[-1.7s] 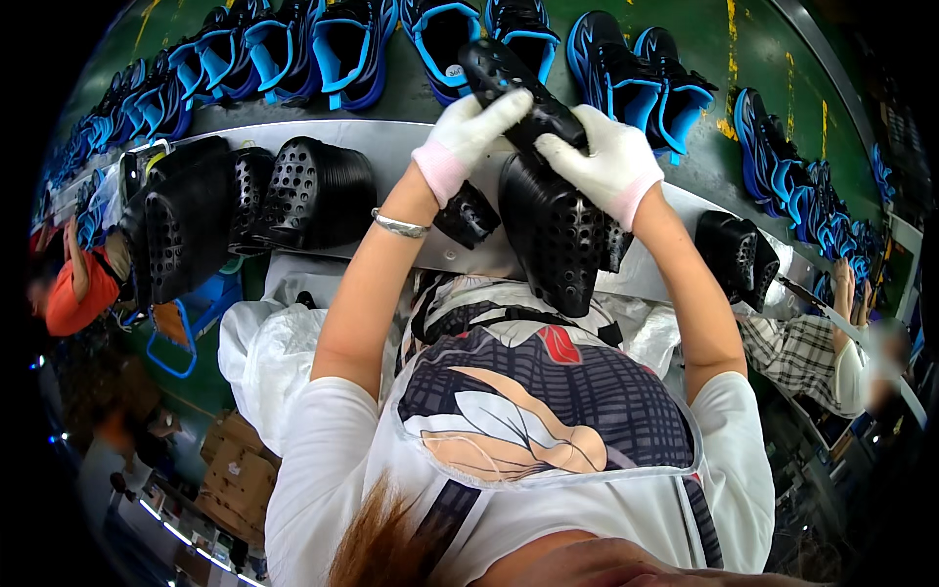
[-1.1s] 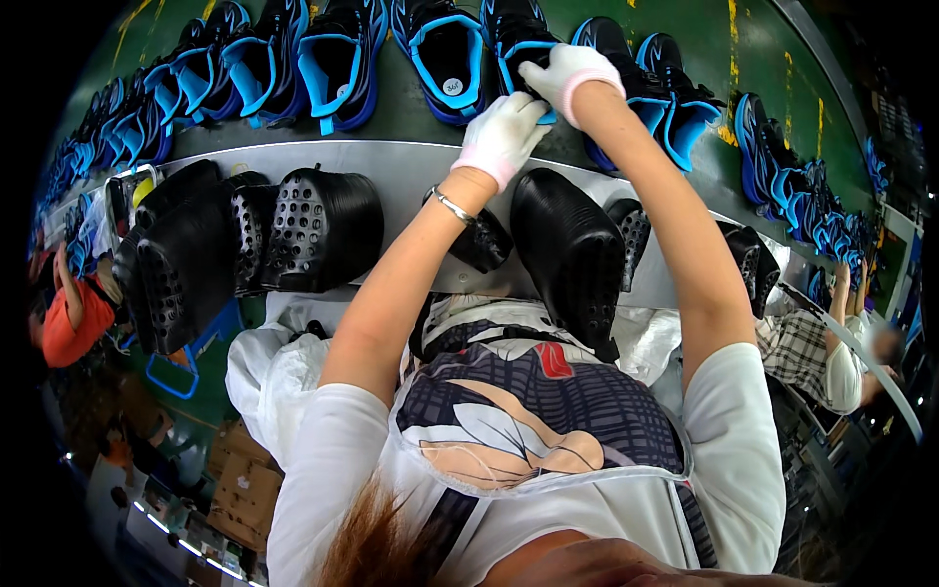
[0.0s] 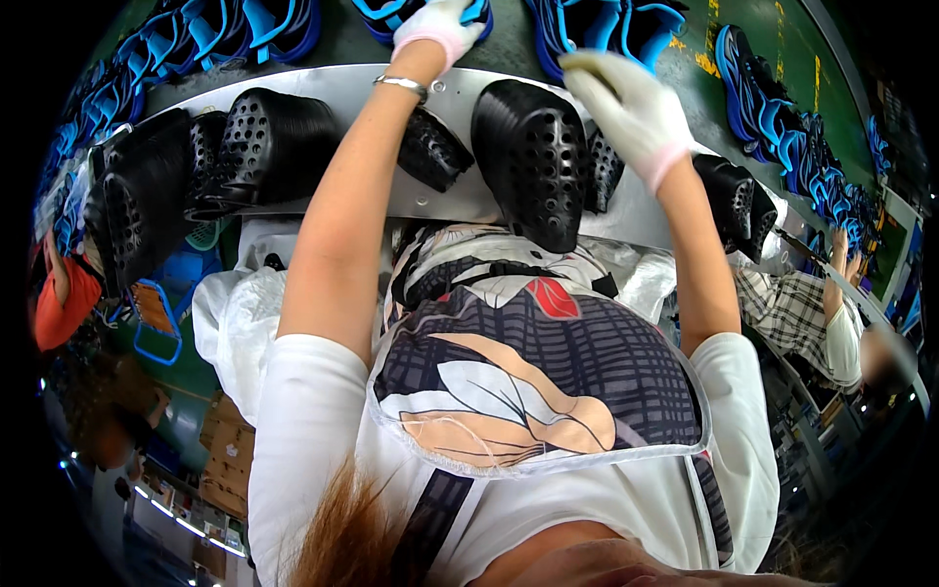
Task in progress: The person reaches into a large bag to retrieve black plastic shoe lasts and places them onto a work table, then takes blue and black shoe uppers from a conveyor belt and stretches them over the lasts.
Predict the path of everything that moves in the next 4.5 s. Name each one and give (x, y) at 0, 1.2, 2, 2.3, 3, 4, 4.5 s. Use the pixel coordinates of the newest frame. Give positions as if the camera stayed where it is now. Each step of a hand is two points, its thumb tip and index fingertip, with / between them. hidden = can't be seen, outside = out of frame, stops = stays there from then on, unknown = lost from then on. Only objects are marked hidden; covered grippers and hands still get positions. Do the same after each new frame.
black perforated shoe last: hidden (519, 205) (555, 58) (573, 36) hidden hidden hidden
blue and black sneaker: (464, 18) outside stops
blue and black sneaker: (575, 29) (575, 29) (575, 29) outside outside (499, 0) outside
blue and black sneaker: (648, 32) (648, 32) (648, 32) (648, 32) (648, 32) (599, 35) outside
left hand: (481, 31)/(468, 3) (460, 101)/(543, 94) (524, 35)/(505, 29) (547, 70)/(542, 44) (545, 77)/(529, 62) (531, 62)/(507, 45) (490, 25)/(475, 1)
right hand: (572, 81)/(571, 66) (570, 302)/(581, 211) (576, 94)/(607, 94) (601, 49)/(623, 56) (526, 13)/(540, 17) (539, 0)/(548, 10) (602, 198)/(620, 153)

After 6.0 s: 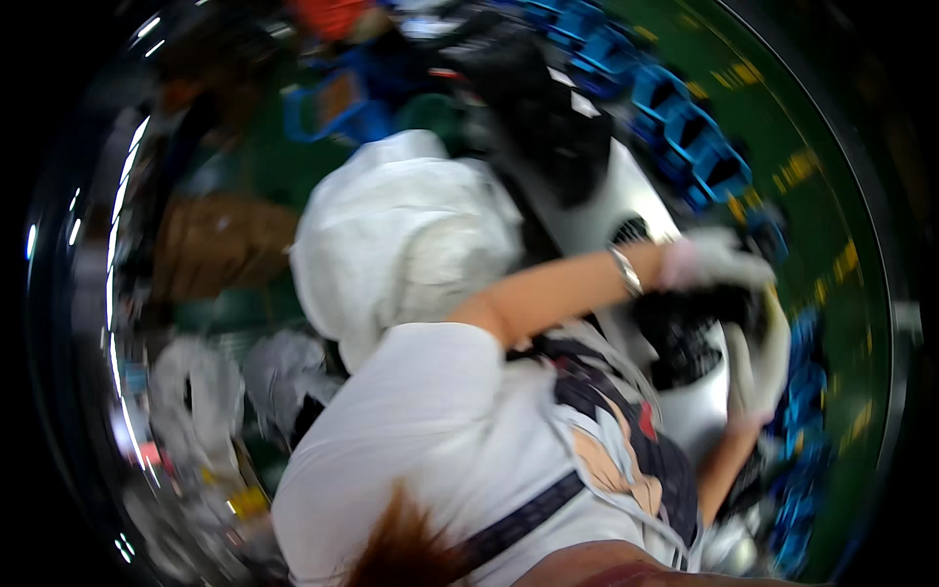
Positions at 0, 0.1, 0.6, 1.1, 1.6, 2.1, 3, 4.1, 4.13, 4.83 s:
black perforated shoe last: (707, 305) (722, 282) (732, 232) (750, 269) hidden hidden hidden hidden hidden hidden
black perforated shoe last: hidden hidden hidden hidden hidden hidden hidden (687, 318) (687, 318) (714, 284)
blue and black sneaker: (766, 232) (766, 232) (766, 232) (764, 229) (759, 228) (757, 230) (742, 231) (733, 188) stops
blue and black sneaker: hidden hidden (797, 361) (797, 361) (797, 361) (797, 361) (778, 345) (752, 269) stops
blue and black sneaker: hidden hidden (807, 402) (807, 402) (807, 402) (807, 402) (787, 384) (753, 292) stops
left hand: (761, 286)/(756, 281) (752, 256)/(749, 256) (734, 226)/(744, 235) (718, 271)/(725, 261) (721, 281)/(724, 276) (716, 284)/(712, 276) (704, 267)/(699, 256) (678, 261)/(688, 242) (677, 262)/(687, 243) (727, 232)/(741, 246)
right hand: (732, 330)/(762, 291) (721, 302)/(751, 277) (719, 269)/(733, 286) (752, 286)/(753, 313) (746, 247)/(748, 260) (740, 232)/(742, 239) (780, 365)/(774, 382) (648, 364)/(679, 346) (648, 363)/(679, 345) (689, 340)/(717, 316)

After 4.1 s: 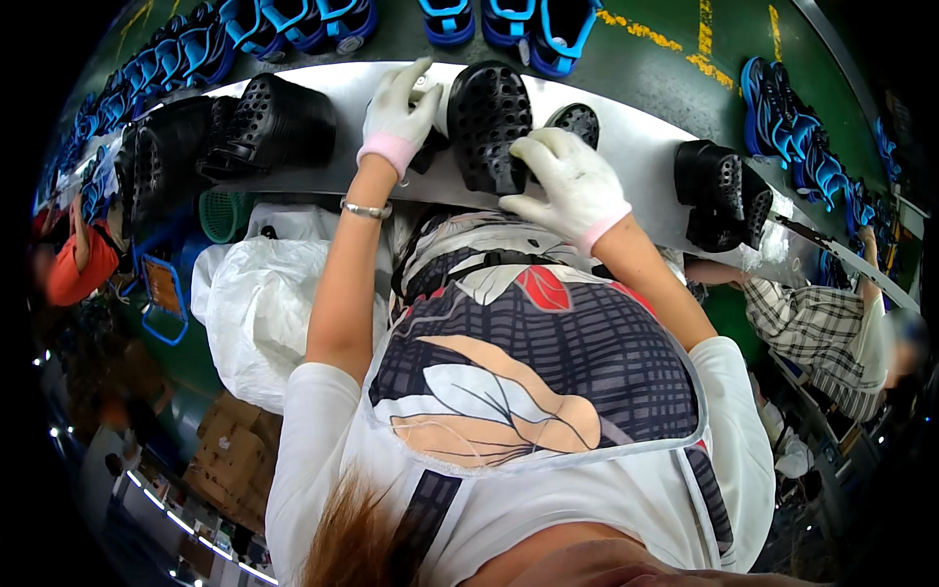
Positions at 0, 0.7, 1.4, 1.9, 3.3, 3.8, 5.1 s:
black perforated shoe last: (496, 123) (455, 82) (471, 13) outside hidden hidden hidden
black perforated shoe last: hidden hidden hidden hidden hidden (491, 125) (450, 12)
blue and black sneaker: (508, 21) (508, 21) (508, 21) outside (465, 12) outside outside
left hand: (436, 89)/(428, 64) (399, 26)/(450, 11) outside (493, 35)/(491, 26) (474, 34)/(473, 0) (450, 78)/(448, 56) outside
right hand: (514, 200)/(520, 153) (503, 160)/(510, 96) (476, 45)/(516, 49) outside (588, 127)/(596, 116) (564, 188)/(583, 153) (466, 62)/(509, 44)

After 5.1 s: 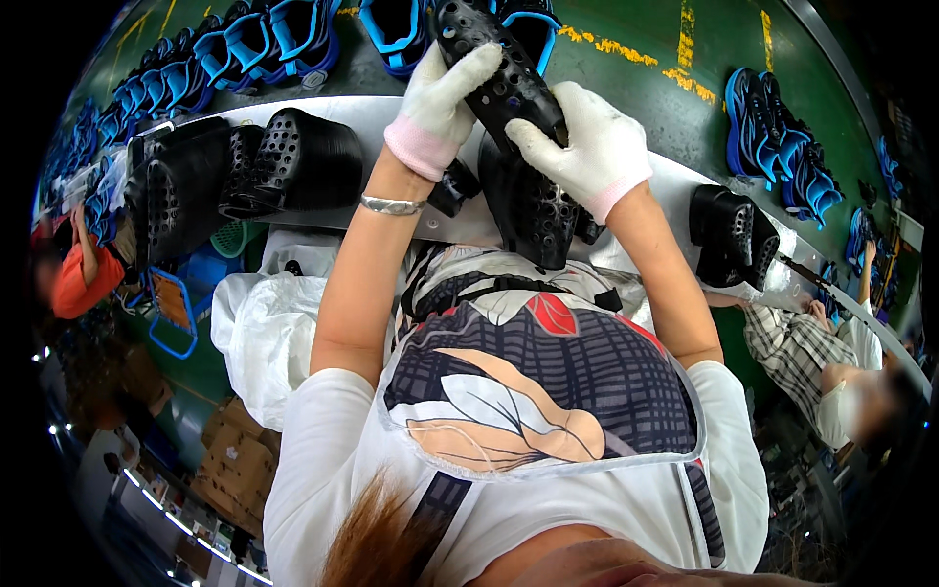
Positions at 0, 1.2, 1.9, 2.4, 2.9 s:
blue and black sneaker: (531, 35) (537, 23) (483, 5) (445, 32) (445, 32)
large white woven bag: (267, 338) (267, 338) (267, 338) (267, 338) (325, 380)
left hand: (491, 50)/(498, 41) (539, 95)/(529, 87) (420, 115)/(405, 77) (332, 386)/(308, 385) (291, 443)/(263, 464)
right hand: (511, 131)/(552, 109) (532, 38)/(540, 43) outside (450, 206)/(427, 178) (344, 411)/(322, 401)

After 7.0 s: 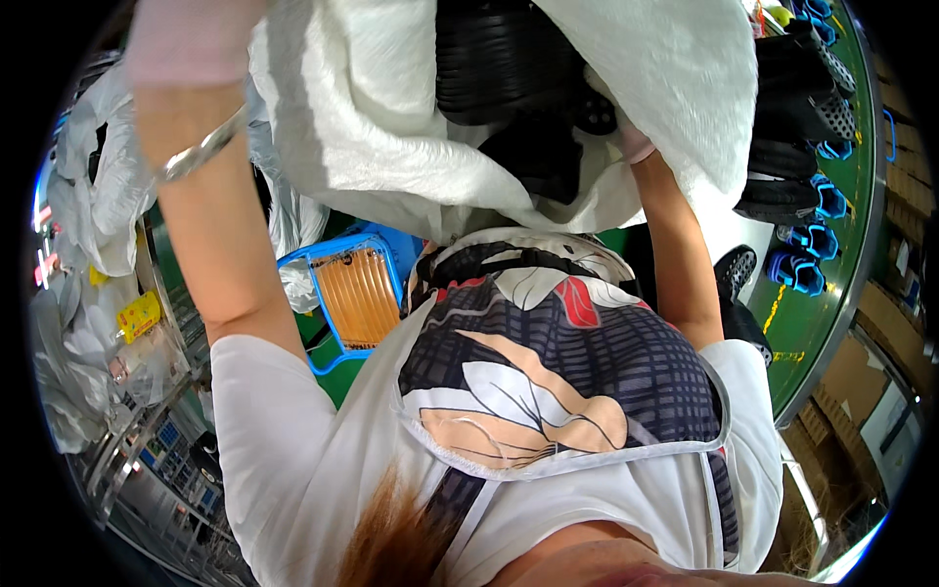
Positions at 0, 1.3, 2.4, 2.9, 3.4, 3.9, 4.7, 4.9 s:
stack of black shoe lasts: (506, 62) (573, 84) (519, 98) (757, 236) (726, 255) (700, 247) (693, 233) (728, 251)
black perforated shoe last: (591, 110) (593, 184) (657, 238) (694, 316) (686, 364) (678, 369) (673, 386) (672, 378)
right hand: (590, 79)/(595, 56) (605, 150)/(573, 145) (671, 241)/(648, 234) (714, 336)/(713, 323) (699, 384)/(701, 374) (689, 384)/(686, 378) (685, 398)/(679, 390) (682, 390)/(675, 381)

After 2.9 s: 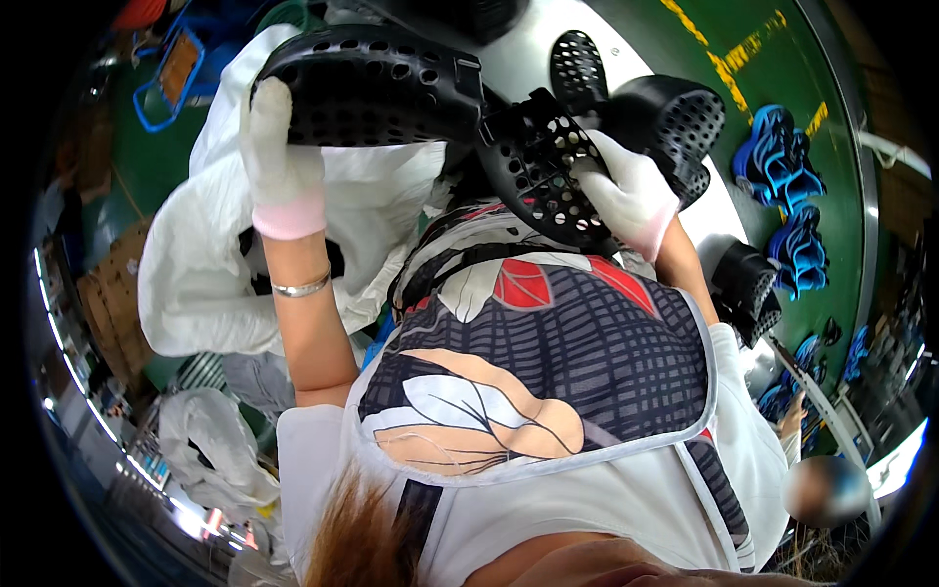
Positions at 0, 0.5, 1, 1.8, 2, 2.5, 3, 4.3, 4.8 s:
stack of black shoe lasts: (374, 88) (541, 68) (543, 86) (519, 88) (535, 63) stops
black perforated shoe last: (550, 173) (646, 205) (658, 213) (685, 228) (672, 223) (683, 183) (520, 34) (540, 40) (540, 40)
short stack of black shoe lasts: (663, 188) (663, 188) (663, 188) (663, 188) (663, 188) (647, 181) (633, 175) (626, 165) (622, 177)
left hand: (269, 85)/(308, 41) (523, 10)/(529, 17) (560, 41)/(556, 49) (538, 43)/(524, 29) (600, 66)/(610, 27) (686, 175)/(685, 171) (502, 22)/(518, 24) (421, 125)/(428, 115) (403, 184)/(407, 170)
right hand: (583, 166)/(576, 152) (674, 214)/(673, 197) (678, 219)/(676, 212) (701, 232)/(694, 227) (687, 228)/(676, 224) (710, 232)/(693, 206) (634, 209)/(639, 202) (605, 190)/(612, 194) (685, 136)/(686, 138)

